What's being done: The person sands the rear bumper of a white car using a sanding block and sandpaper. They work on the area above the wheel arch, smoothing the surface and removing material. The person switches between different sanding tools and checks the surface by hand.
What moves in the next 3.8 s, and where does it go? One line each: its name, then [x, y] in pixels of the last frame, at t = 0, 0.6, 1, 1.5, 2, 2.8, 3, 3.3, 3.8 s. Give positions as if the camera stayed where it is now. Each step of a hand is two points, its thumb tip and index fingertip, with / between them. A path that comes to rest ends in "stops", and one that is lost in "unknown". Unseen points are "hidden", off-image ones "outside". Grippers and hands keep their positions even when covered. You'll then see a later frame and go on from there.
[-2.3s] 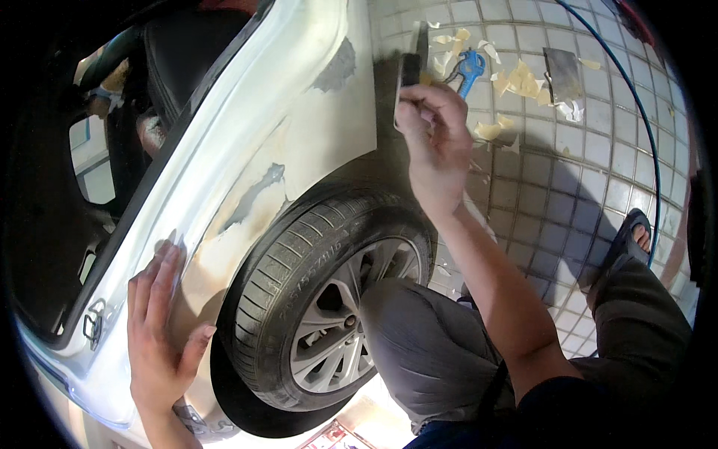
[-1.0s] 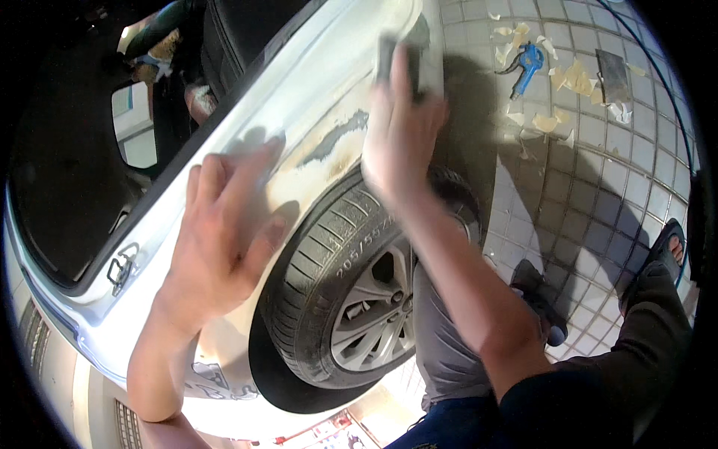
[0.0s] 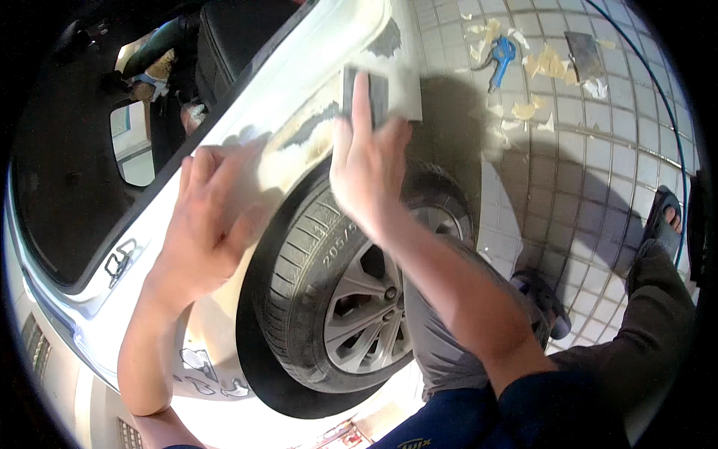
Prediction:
dark sanding block: [366, 97] [384, 56] [357, 89] [378, 33] [348, 85] [380, 59] [368, 90] [365, 86] [395, 42]
left hand: [255, 210]/[256, 146] [247, 205]/[263, 140] [240, 190]/[266, 147] [239, 178]/[265, 145] [240, 182]/[267, 148] [244, 179]/[271, 141] [242, 181]/[269, 144] [240, 182]/[266, 145] [239, 177]/[269, 139]
right hand: [347, 107]/[367, 70] [366, 79]/[390, 42] [346, 106]/[364, 60] [359, 72]/[363, 31] [338, 104]/[354, 52] [361, 86]/[377, 47] [355, 99]/[370, 58] [356, 93]/[373, 53] [368, 75]/[382, 40]

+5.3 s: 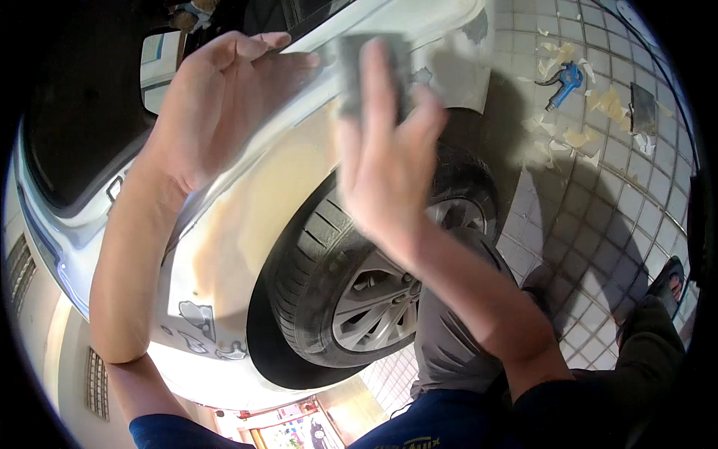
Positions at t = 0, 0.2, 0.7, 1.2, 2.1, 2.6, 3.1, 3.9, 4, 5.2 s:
dark sanding block: [375, 76] [477, 19] [398, 60] [484, 28] [416, 57] [556, 80] [550, 92] [534, 187] [533, 190] [459, 158]
light gray sandpaper sheet: hidden hidden hidden hidden hidden [544, 82] [539, 91] [544, 171] [545, 172] [563, 188]
left hand: [247, 43]/[300, 42] [258, 34]/[308, 30] [272, 47]/[312, 39] [286, 51]/[315, 32] [282, 61]/[314, 38] [322, 128]/[358, 79] [381, 145]/[434, 91] [397, 139]/[449, 95] [397, 140]/[448, 96] [294, 198]/[311, 82]
right hand: [372, 95]/[397, 41] [433, 54]/[452, 20] [399, 67]/[419, 17] [449, 47]/[466, 5] [407, 85]/[424, 34] [537, 77]/[574, 75] [530, 100]/[547, 98] [543, 189]/[551, 182] [542, 189]/[549, 182] [437, 163]/[468, 121]

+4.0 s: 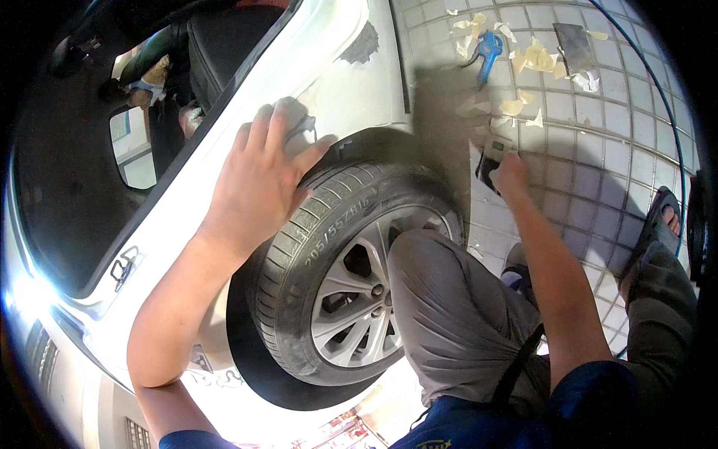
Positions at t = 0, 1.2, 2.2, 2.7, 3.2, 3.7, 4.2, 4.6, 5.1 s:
dark sanding block: [490, 173] [360, 185] [320, 139] [306, 159] [304, 163] [356, 158] [379, 144] [360, 123] [360, 128]
light gray sandpaper sheet: [498, 152] [503, 167] stops
left hand: [307, 187]/[335, 135] [238, 256]/[220, 172] [239, 259]/[222, 178] [240, 258]/[220, 175] [241, 260]/[222, 177] [242, 258]/[223, 176] stops
right hand: [498, 170]/[505, 159] [345, 195]/[357, 151] [310, 157]/[334, 116] [303, 180]/[325, 132] [299, 190]/[317, 145] [345, 179]/[361, 130] [360, 137]/[353, 137] [332, 121]/[339, 130] [332, 127]/[340, 139]

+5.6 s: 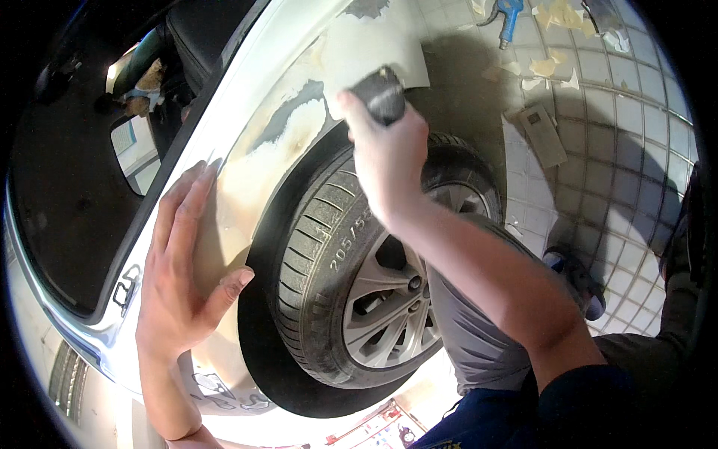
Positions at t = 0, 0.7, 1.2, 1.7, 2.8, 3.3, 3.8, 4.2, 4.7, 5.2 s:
dark sanding block: [378, 97] [331, 95] [331, 37] [348, 95] [340, 80] [360, 6] [295, 143] [284, 186] [411, 131] [454, 105]
left hand: [250, 272]/[213, 173] [254, 274]/[211, 171] [249, 271]/[212, 174] [252, 270]/[209, 171] [259, 269]/[211, 171] [248, 267]/[209, 169] [190, 221]/[209, 186] [163, 234]/[187, 187] [189, 234]/[195, 187] [194, 236]/[199, 188]
right hand: [342, 95]/[351, 111] [307, 125]/[321, 78] [315, 76]/[328, 41] [326, 127]/[336, 75] [319, 108]/[319, 73] [332, 38]/[335, 12] [283, 172]/[265, 125] [280, 213]/[266, 155] [377, 147]/[409, 104] [399, 117]/[403, 96]

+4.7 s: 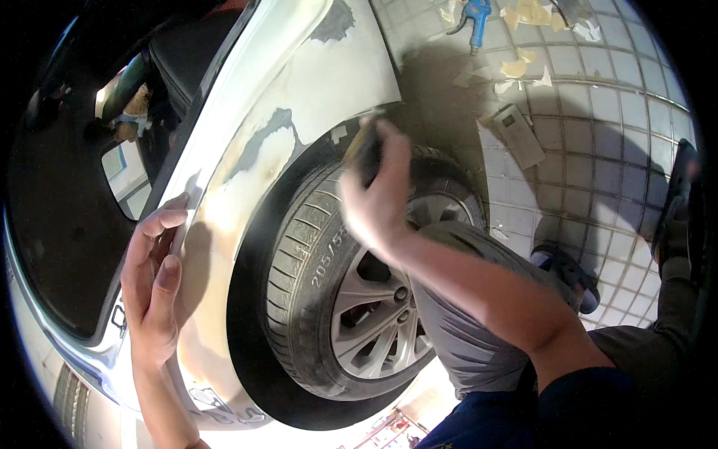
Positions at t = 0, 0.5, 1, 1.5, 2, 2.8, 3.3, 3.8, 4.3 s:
dark sanding block: [365, 154] [398, 124] [400, 113] [398, 103] [397, 92] [400, 79] [391, 77] [472, 90] [511, 134]
thin dark rectangular scraper plate: [573, 10] [573, 10] [573, 10] [573, 10] [573, 10] [573, 10] [573, 10] [573, 10] outside
left hand: [176, 260]/[180, 216] [182, 261]/[184, 217] [191, 262]/[187, 215] [192, 261]/[187, 216] [192, 262]/[187, 218] [192, 265]/[187, 219] [195, 267]/[186, 222] [195, 258]/[191, 215] [195, 268]/[185, 220]
right hand: [349, 166]/[377, 121] [369, 135]/[371, 114] [365, 123]/[372, 113] [368, 107]/[372, 107] [369, 107]/[373, 108] [374, 88]/[378, 83] [367, 88]/[372, 88] [458, 105]/[489, 86] [568, 5]/outside

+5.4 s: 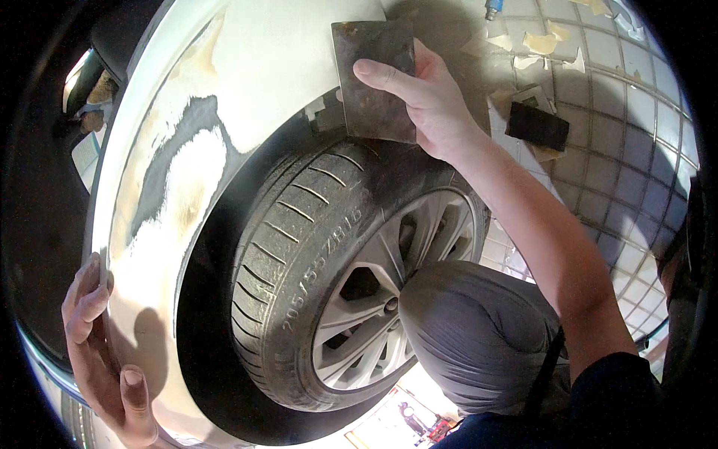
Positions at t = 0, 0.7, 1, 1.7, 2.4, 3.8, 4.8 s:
thin dark rectangular scraper plate: [376, 81] [379, 77] [369, 65] [377, 80] [374, 92] [450, 74] [383, 128]
left hand: [139, 378]/[97, 282] [148, 371]/[98, 274] [151, 377]/[97, 279] [153, 363]/[101, 267] [156, 367]/[102, 267] [157, 365]/[108, 268] [159, 361]/[111, 270]
right hand: [356, 71]/[353, 54] [346, 72]/[342, 64] [339, 69]/[344, 60] [350, 70]/[353, 62] [347, 71]/[350, 73] [441, 58]/[428, 56] [358, 156]/[340, 95]

